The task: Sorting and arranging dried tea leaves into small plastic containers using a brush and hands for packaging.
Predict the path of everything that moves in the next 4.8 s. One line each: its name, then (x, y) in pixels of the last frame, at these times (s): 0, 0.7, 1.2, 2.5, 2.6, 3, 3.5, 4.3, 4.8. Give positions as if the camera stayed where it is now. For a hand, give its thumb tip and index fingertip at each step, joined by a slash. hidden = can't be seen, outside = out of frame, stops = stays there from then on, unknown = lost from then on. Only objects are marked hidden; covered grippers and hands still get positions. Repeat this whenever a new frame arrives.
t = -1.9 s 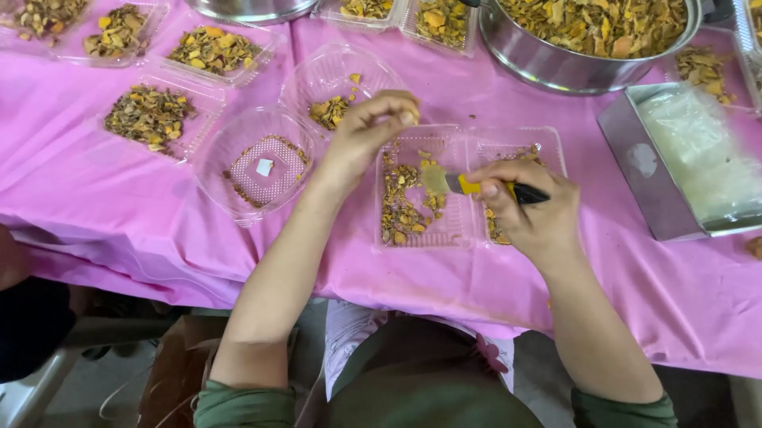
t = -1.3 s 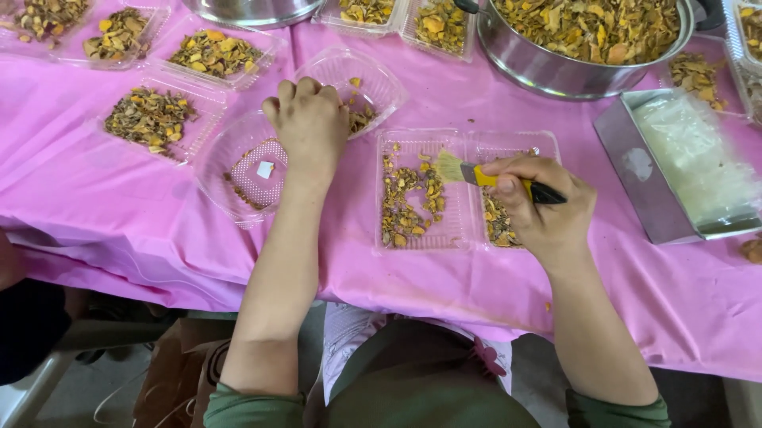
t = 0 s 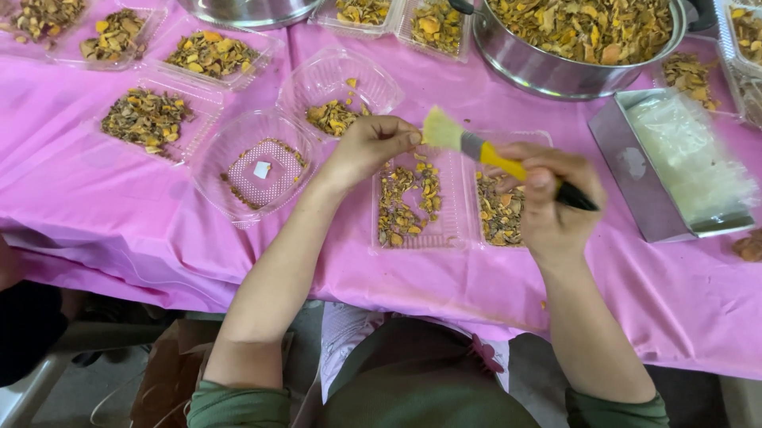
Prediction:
paintbrush with yellow and black handle: (505, 159) (491, 174) (500, 172) (509, 173) stops
left hand: (422, 141)/(432, 143) (418, 142)/(425, 144) (413, 139)/(417, 150) (419, 168)/(434, 142) (421, 164)/(431, 145) (418, 161)/(417, 178) (416, 177)/(426, 171) (400, 158)/(412, 151) (403, 160)/(417, 148)
right hand: (542, 171)/(524, 164) (516, 172)/(503, 172) (526, 167)/(514, 169) (535, 167)/(526, 165) (534, 166)/(525, 166) (526, 166)/(516, 165) (529, 162)/(518, 169) (529, 157)/(519, 168) (530, 155)/(517, 168)

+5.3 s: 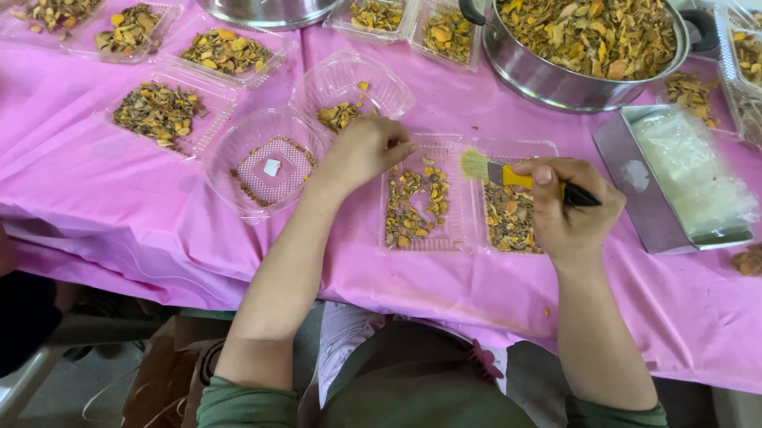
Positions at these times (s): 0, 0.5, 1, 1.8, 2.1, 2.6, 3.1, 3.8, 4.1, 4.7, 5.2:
paintbrush with yellow and black handle: (524, 180) (533, 176) (573, 163) (573, 163) (572, 164) (567, 165) (483, 185) (517, 174) (529, 171) (534, 170) (504, 179)
left hand: (411, 152)/(408, 147) (398, 143)/(402, 149) (402, 148)/(399, 154) (410, 150)/(430, 139) (402, 153)/(410, 155) (408, 156)/(411, 156) (421, 141)/(431, 119) (357, 92)/(366, 79) (393, 148)/(414, 139) (427, 201)/(417, 206) (434, 138)/(439, 137)
right hand: (541, 160)/(532, 170) (552, 163)/(542, 167) (607, 149)/(602, 156) (604, 151)/(600, 155) (600, 151)/(596, 155) (597, 152)/(595, 155) (498, 178)/(490, 185) (536, 172)/(531, 165) (551, 165)/(546, 161) (555, 164)/(551, 160) (536, 180)/(521, 182)

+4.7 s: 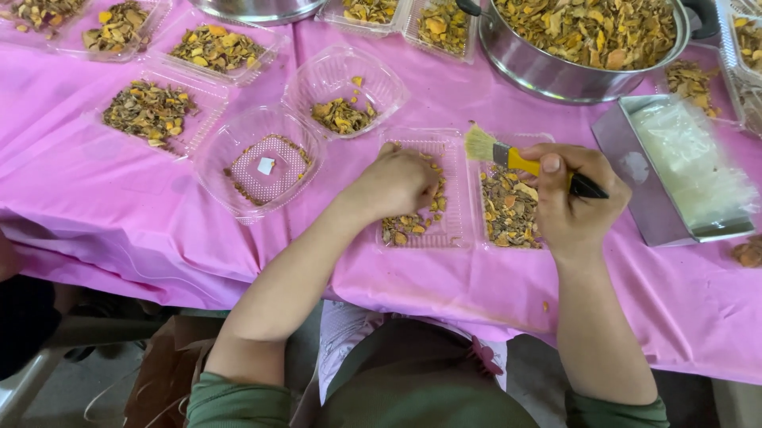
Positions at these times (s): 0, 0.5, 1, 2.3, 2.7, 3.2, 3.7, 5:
paintbrush with yellow and black handle: (531, 165) (500, 174) (518, 173) (505, 171) (519, 170) (502, 170) (519, 164) (527, 169)
small yellow dried leaf piece: hidden (429, 134) (399, 106) hidden hidden hidden hidden hidden
small yellow dried leaf piece: hidden hidden hidden (429, 129) (427, 129) (424, 141) (429, 149) hidden
left hand: (424, 197)/(414, 202) (429, 133)/(434, 133) (406, 106)/(406, 103) (435, 135)/(438, 124) (426, 130)/(432, 118) (427, 143)/(436, 139) (428, 148)/(434, 138) (422, 168)/(427, 169)
right hand: (552, 158)/(549, 155) (533, 175)/(518, 177) (554, 169)/(534, 170) (534, 166)/(517, 167) (556, 164)/(539, 168) (530, 171)/(508, 164) (565, 172)/(549, 164) (544, 152)/(534, 158)

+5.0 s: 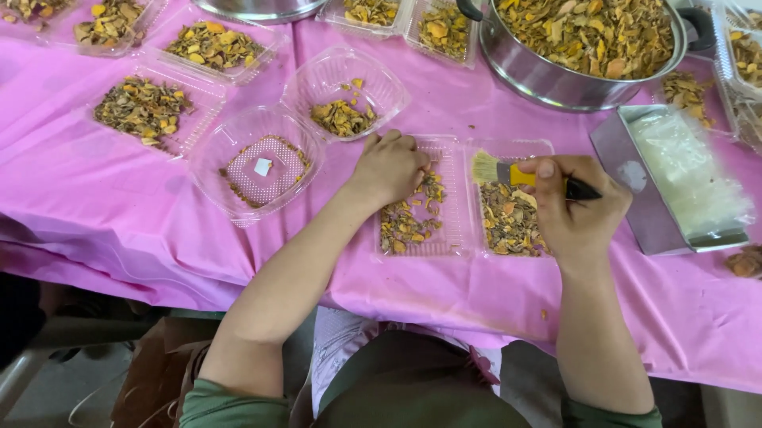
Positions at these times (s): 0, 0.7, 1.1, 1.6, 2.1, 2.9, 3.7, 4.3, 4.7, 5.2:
paintbrush with yellow and black handle: (530, 177) (511, 174) (475, 186) (513, 172) (489, 204) (521, 189) (512, 174) (511, 187) (497, 190) (534, 177)
small yellow dried leaf piece: hidden hidden (426, 138) (427, 139) (416, 125) hidden hidden hidden hidden hidden
small yellow dried leaf piece: hidden hidden hidden hidden hidden hidden (438, 130) (441, 132) (403, 95) hidden
left hand: (421, 172)/(426, 173) (427, 172)/(426, 167) (421, 145)/(433, 133) (417, 140)/(431, 130) (411, 127)/(425, 117) (414, 159)/(407, 159) (432, 130)/(440, 129) (436, 137)/(446, 133) (402, 99)/(406, 95) (420, 162)/(407, 162)
right hand: (548, 161)/(537, 166) (532, 168)/(519, 170) (477, 189)/(477, 191) (550, 188)/(532, 182) (496, 187)/(487, 196) (531, 176)/(530, 193) (542, 186)/(531, 181) (543, 183)/(520, 186) (516, 182)/(505, 192) (554, 175)/(548, 178)

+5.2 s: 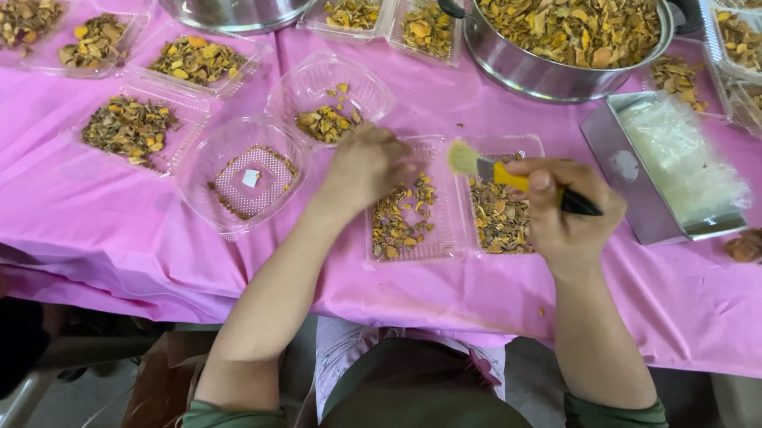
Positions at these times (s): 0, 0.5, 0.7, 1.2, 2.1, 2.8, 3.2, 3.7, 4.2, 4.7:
paintbrush with yellow and black handle: (518, 178) (514, 184) (514, 184) (496, 177) (506, 168) (499, 177) (489, 183) (514, 177) (490, 184) (491, 195)
small yellow dried leaf piece: hidden hidden hidden (427, 142) (425, 134) (424, 142) (426, 141) (428, 141) (425, 137) (410, 124)
left hand: (409, 165)/(395, 166) (427, 182)/(415, 178) (429, 185)/(420, 180) (431, 147)/(438, 138) (420, 135)/(426, 129) (429, 148)/(436, 133) (431, 158)/(436, 139) (427, 148)/(430, 133) (421, 147)/(430, 135) (409, 132)/(412, 121)
right hand: (537, 176)/(533, 178) (523, 173)/(525, 186) (523, 173)/(526, 187) (519, 183)/(507, 188) (541, 193)/(529, 181) (527, 187)/(511, 183) (507, 183)/(500, 189) (557, 182)/(530, 176) (516, 186)/(506, 190) (508, 182)/(495, 187)

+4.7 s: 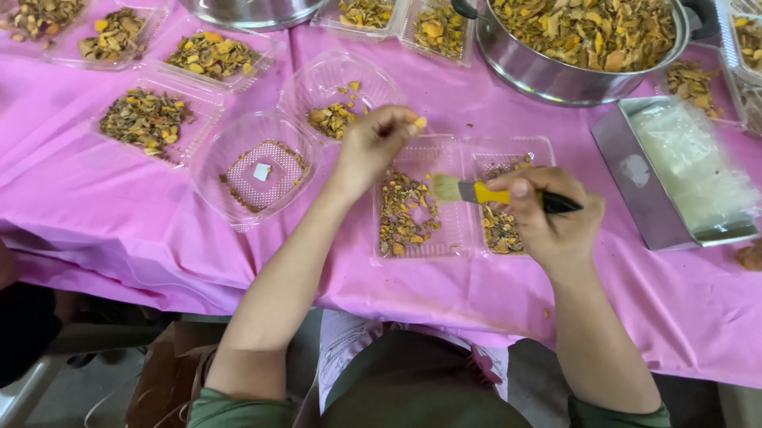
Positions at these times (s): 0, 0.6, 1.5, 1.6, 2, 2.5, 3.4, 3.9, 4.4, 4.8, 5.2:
paintbrush with yellow and black handle: (499, 194) (521, 183) (521, 185) (526, 173) (525, 169) (496, 196) (505, 186) (508, 187) (505, 189) (510, 183) (483, 194)
left hand: (418, 130)/(421, 120) (430, 175)/(406, 178) (432, 159)/(435, 152) (431, 158)/(434, 148) (432, 151)/(435, 143) (431, 147)/(437, 142) (335, 111)/(331, 99) (397, 196)/(396, 193) (402, 187)/(397, 186) (411, 179)/(408, 179) (424, 140)/(430, 136)
right hand: (517, 180)/(503, 186) (540, 172)/(523, 173) (563, 171)/(537, 177) (571, 172)/(548, 171) (567, 177)/(546, 174) (516, 181)/(504, 191) (521, 177)/(511, 188) (522, 174)/(512, 183) (519, 173)/(511, 182) (529, 168)/(518, 178) (503, 178)/(493, 184)

